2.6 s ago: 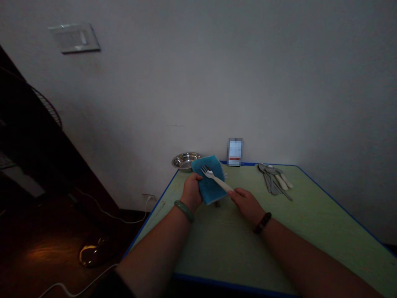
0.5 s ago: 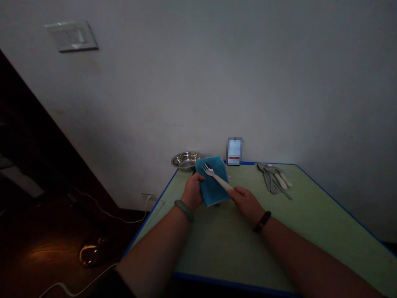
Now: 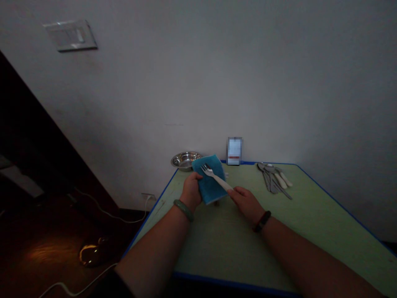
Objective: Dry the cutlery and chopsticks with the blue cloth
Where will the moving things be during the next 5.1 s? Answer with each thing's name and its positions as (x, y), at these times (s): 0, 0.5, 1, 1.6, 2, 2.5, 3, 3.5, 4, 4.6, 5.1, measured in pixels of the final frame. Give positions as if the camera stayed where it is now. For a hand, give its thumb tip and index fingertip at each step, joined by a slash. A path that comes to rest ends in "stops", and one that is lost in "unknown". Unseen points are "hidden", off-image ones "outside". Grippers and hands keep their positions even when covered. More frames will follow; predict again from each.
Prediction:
right hand: (227, 190)/(233, 199) (227, 190)/(233, 199) (227, 190)/(234, 200) (228, 189)/(233, 199) (228, 190)/(234, 199) (228, 190)/(234, 199) (229, 190)/(235, 199) (228, 190)/(234, 199) (230, 188)/(227, 181) stops

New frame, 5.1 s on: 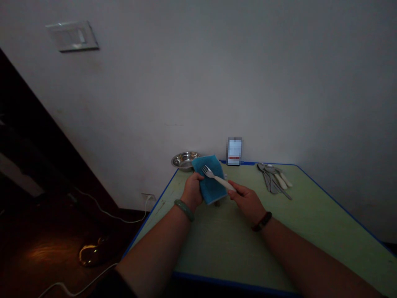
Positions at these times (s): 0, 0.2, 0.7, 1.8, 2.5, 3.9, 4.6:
left hand: (206, 178)/(208, 170) (207, 179)/(209, 171) (205, 175)/(210, 169) (203, 173)/(211, 169) (200, 169)/(212, 167) (206, 175)/(213, 171) (207, 178)/(213, 172)

